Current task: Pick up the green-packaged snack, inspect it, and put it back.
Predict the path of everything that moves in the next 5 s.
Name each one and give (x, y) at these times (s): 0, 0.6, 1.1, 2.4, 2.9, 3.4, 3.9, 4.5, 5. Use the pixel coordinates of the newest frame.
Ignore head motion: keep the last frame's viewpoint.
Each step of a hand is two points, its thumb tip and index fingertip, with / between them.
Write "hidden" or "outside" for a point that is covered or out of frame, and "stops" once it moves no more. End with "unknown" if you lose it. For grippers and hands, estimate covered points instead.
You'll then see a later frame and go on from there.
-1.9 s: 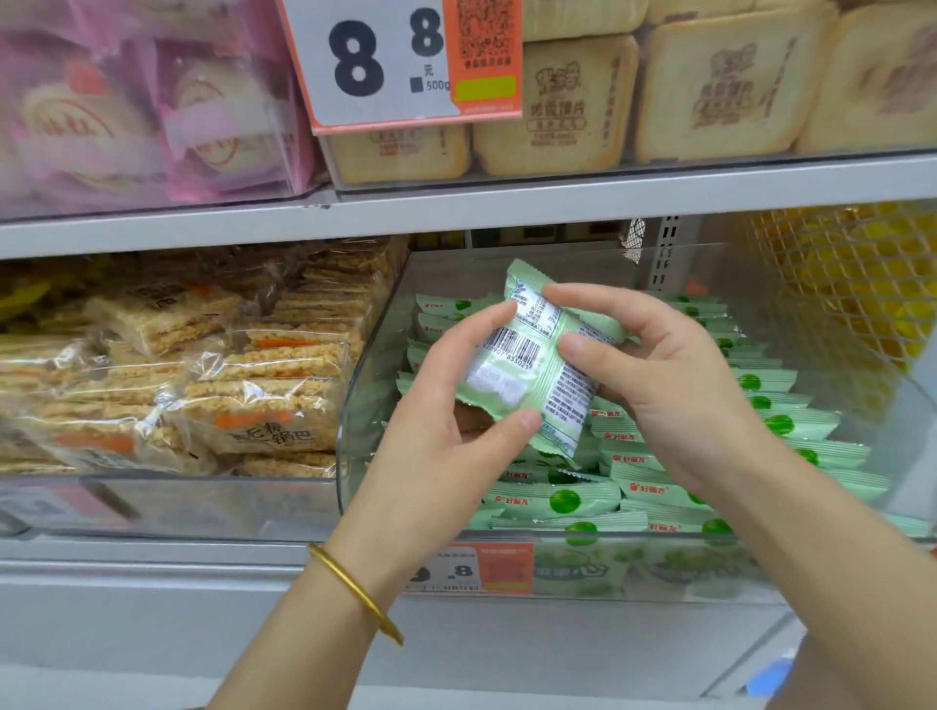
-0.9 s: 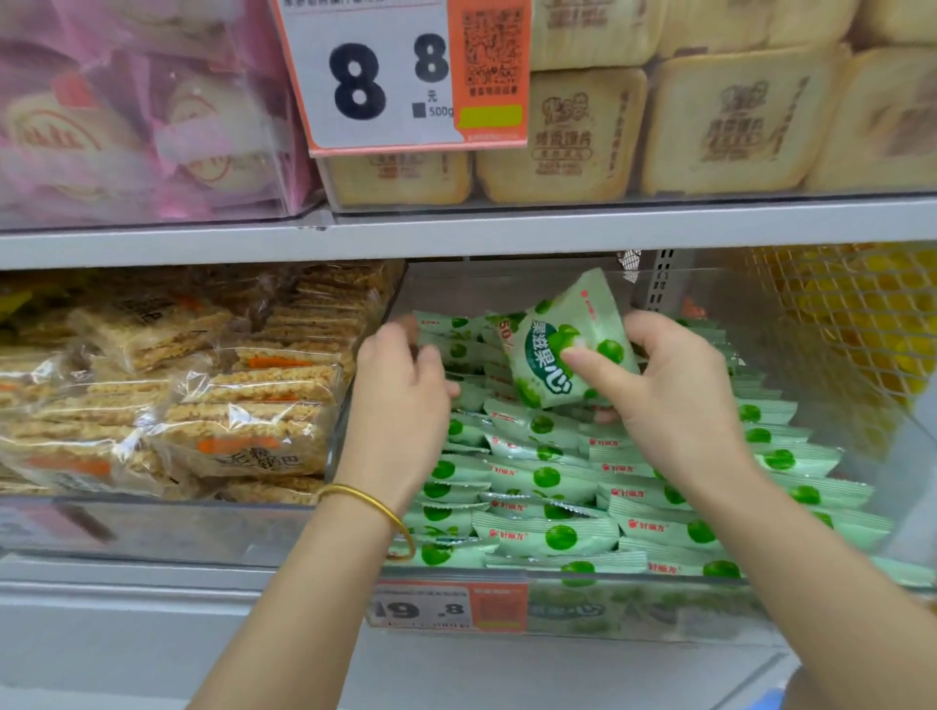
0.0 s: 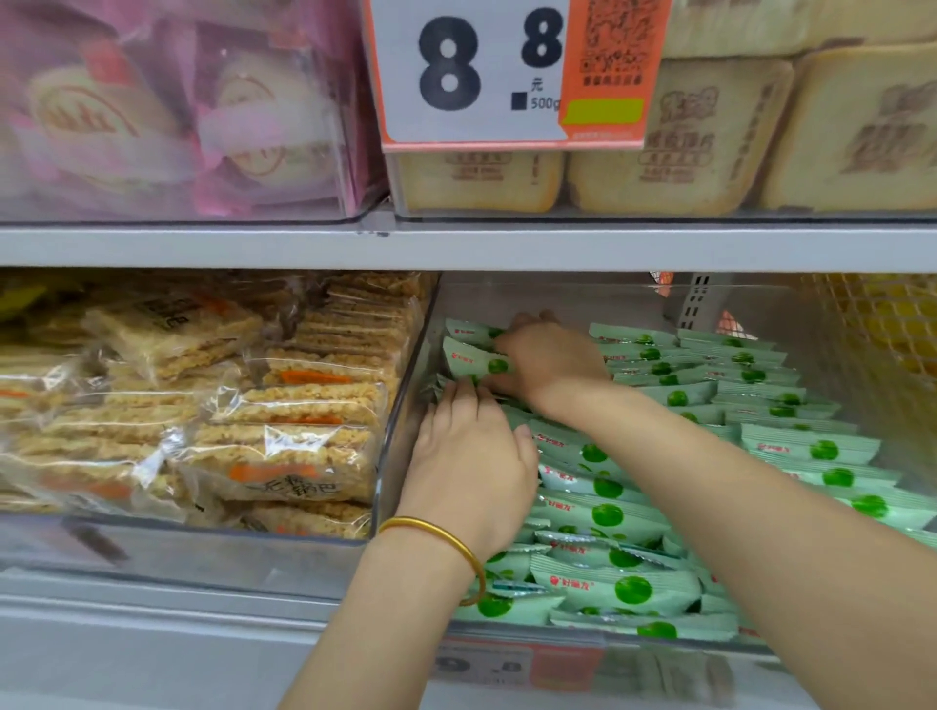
green apple gummy packet: hidden hidden (464, 350) (529, 318) (620, 503) (667, 469) (667, 464) (655, 443) (676, 429)
left hand: (517, 414)/(483, 371) (503, 431)/(481, 381) (490, 414)/(470, 353) (498, 359)/(495, 316) (575, 508)/(598, 376) (595, 521)/(613, 359) (598, 510)/(625, 352) (709, 560)/(586, 340) (605, 468)/(602, 312)
right hand: (477, 375)/(491, 352) (468, 378)/(471, 379) (492, 374)/(485, 388) (548, 292)/(552, 282) (654, 412)/(637, 361) (666, 460)/(663, 353) (664, 455)/(666, 348) (644, 447)/(654, 350) (675, 427)/(669, 350)

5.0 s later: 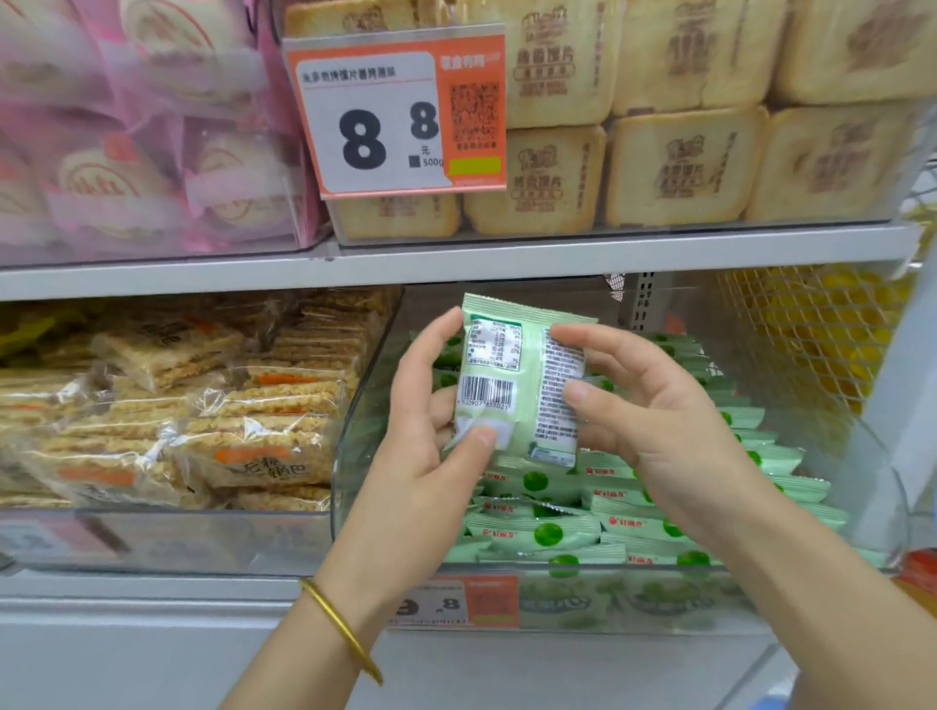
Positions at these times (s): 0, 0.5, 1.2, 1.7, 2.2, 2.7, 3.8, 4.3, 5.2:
green apple gummy packet: (520, 381) (529, 388) (503, 395) (468, 320) (433, 350) (418, 355) (433, 356) (433, 356) hidden
green apple gummy packet: hidden hidden hidden hidden hidden hidden (439, 343) (439, 322) (540, 407)
left hand: (500, 425)/(481, 306) (507, 443)/(515, 359) (484, 407)/(505, 365) (484, 407)/(464, 389) (464, 408)/(452, 405) (460, 403)/(448, 403) (466, 398)/(443, 373) (465, 391)/(442, 371) (540, 470)/(526, 341)
right hand: (560, 395)/(551, 335) (553, 402)/(556, 345) (540, 405)/(533, 318) (481, 318)/(491, 326) (448, 351)/(439, 319) (441, 362)/(441, 352) (467, 332)/(465, 330) (466, 307)/(463, 307) (578, 419)/(572, 346)

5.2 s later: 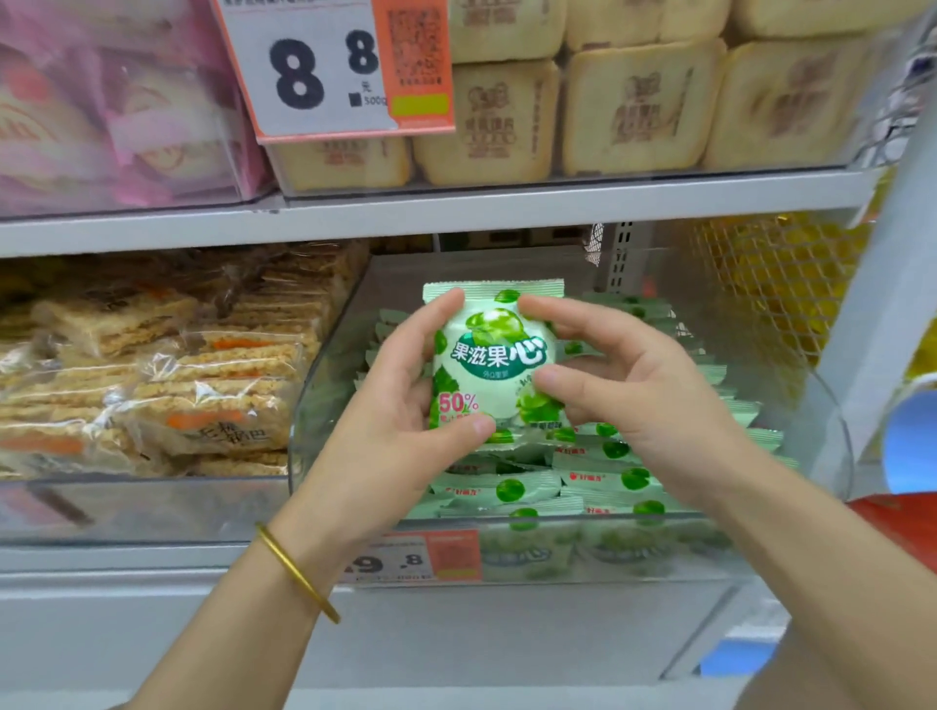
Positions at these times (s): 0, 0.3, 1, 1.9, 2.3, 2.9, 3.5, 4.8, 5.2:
green apple gummy packet: (495, 362) (498, 361) (496, 366) (487, 344) (491, 351) (492, 353) (478, 301) (399, 298) (400, 306)
left hand: (497, 426)/(480, 294) (487, 434)/(477, 290) (481, 447)/(475, 293) (544, 436)/(489, 297) (473, 390)/(455, 273) (481, 389)/(458, 291) (392, 307)/(414, 312) (432, 356)/(410, 331) (429, 356)/(410, 345)
right hand: (534, 373)/(525, 297) (536, 387)/(525, 281) (543, 381)/(519, 295) (536, 383)/(507, 284) (534, 347)/(521, 286) (527, 355)/(523, 303) (494, 292)/(501, 277) (410, 308)/(417, 308) (413, 318)/(420, 317)

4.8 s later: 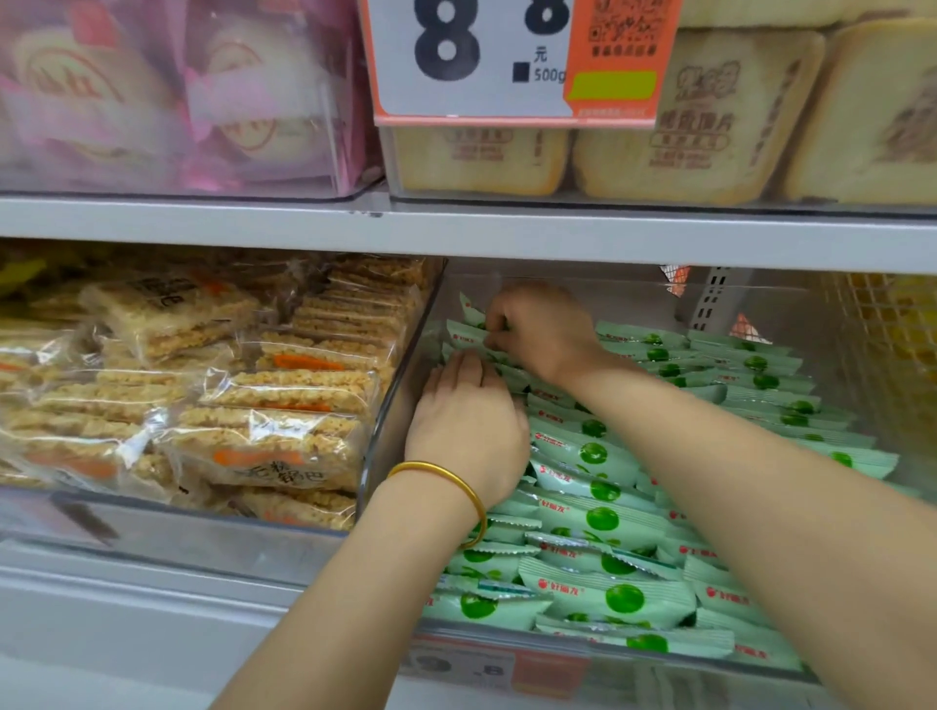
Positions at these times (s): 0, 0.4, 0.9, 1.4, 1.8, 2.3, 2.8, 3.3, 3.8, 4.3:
green apple gummy packet: (634, 654) (634, 654) (634, 654) (634, 654) (634, 654) (634, 654) (624, 658) (654, 548) (660, 469) (648, 431)
left hand: (513, 391)/(485, 355) (510, 393)/(484, 372) (500, 376)/(480, 319) (531, 353)/(500, 315) (529, 356)/(513, 331) (588, 437)/(560, 380) (573, 490)/(577, 424) (557, 414)/(572, 379) (655, 547)/(680, 385) (641, 558)/(655, 344)
right hand: (486, 327)/(493, 328) (489, 339)/(495, 338) (602, 331)/(563, 320) (683, 382)/(634, 354) (691, 420)/(645, 394) (626, 633)/(611, 606) (632, 607)/(637, 621) (701, 463)/(722, 502) (729, 352)/(714, 347) (715, 381)/(683, 397)

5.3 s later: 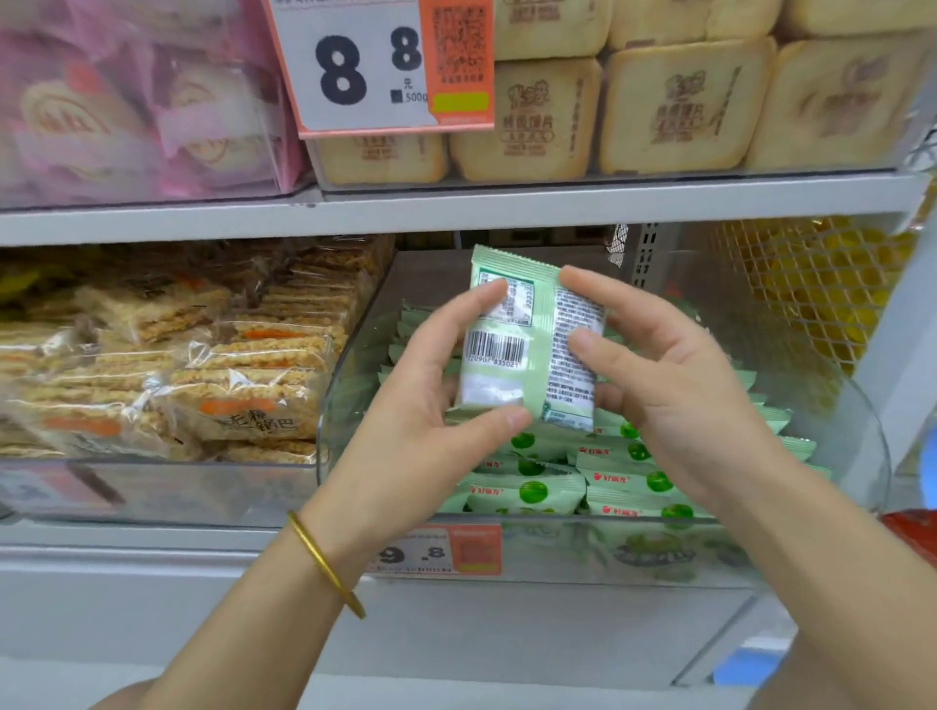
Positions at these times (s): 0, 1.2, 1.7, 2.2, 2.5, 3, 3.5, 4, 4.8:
green apple gummy packet: (530, 341) (526, 353) (544, 427) (520, 488) (530, 531) (535, 543) stops
green apple gummy packet: hidden hidden hidden hidden hidden hidden (512, 474) (508, 391) (543, 365)
left hand: (526, 410)/(517, 282) (484, 386)/(527, 327) (432, 439)/(496, 393) (494, 385)/(512, 420) (514, 467)/(504, 486) (501, 464)/(501, 454) (511, 491)/(524, 433) (479, 347)/(455, 301) (528, 419)/(527, 299)
right hand: (576, 342)/(558, 273) (549, 365)/(554, 288) (546, 429)/(565, 401) (503, 499)/(524, 459) (509, 508)/(521, 476) (526, 456)/(527, 457) (512, 453)/(524, 457) (554, 359)/(531, 286) (597, 319)/(567, 287)

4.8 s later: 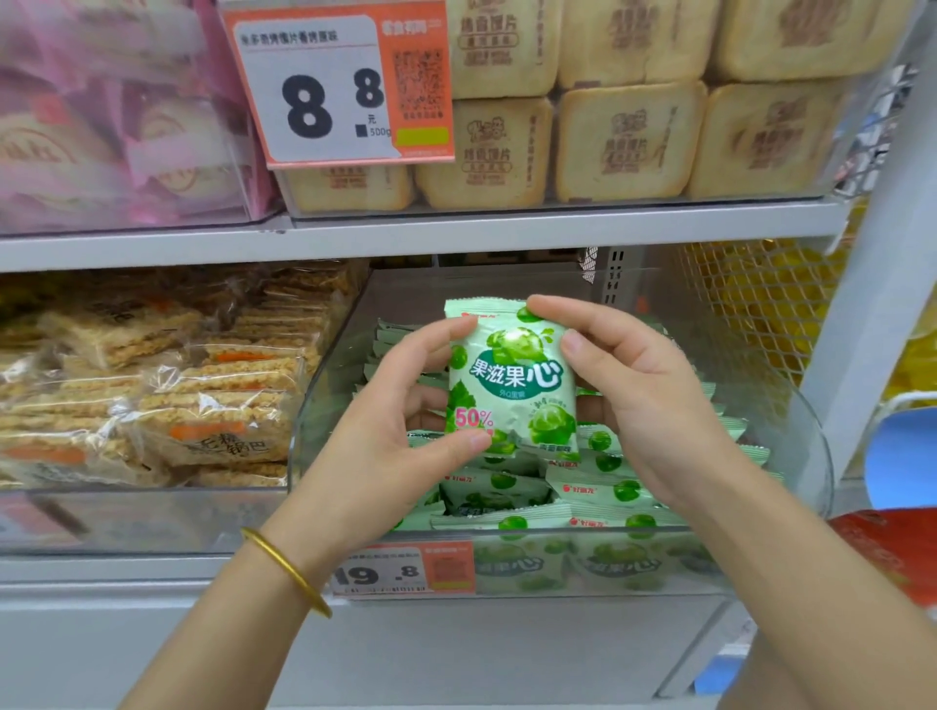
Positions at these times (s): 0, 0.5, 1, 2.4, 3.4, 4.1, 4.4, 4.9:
green apple gummy packet: (511, 381) (477, 360) (500, 369) (508, 410) (479, 500) (492, 502) stops
green apple gummy packet: hidden hidden hidden hidden hidden (470, 462) (471, 473) (484, 445)
left hand: (496, 434)/(491, 319) (488, 410)/(488, 337) (508, 451)/(491, 317) (388, 370)/(418, 360) (457, 429)/(457, 447) (462, 457)/(469, 426) (464, 466)/(467, 418) (462, 461)/(449, 369)
right hand: (559, 337)/(529, 306) (518, 363)/(523, 277) (533, 363)/(526, 305) (529, 381)/(532, 373) (482, 494)/(487, 482) (470, 468)/(479, 466) (467, 463)/(479, 467) (484, 390)/(491, 412)

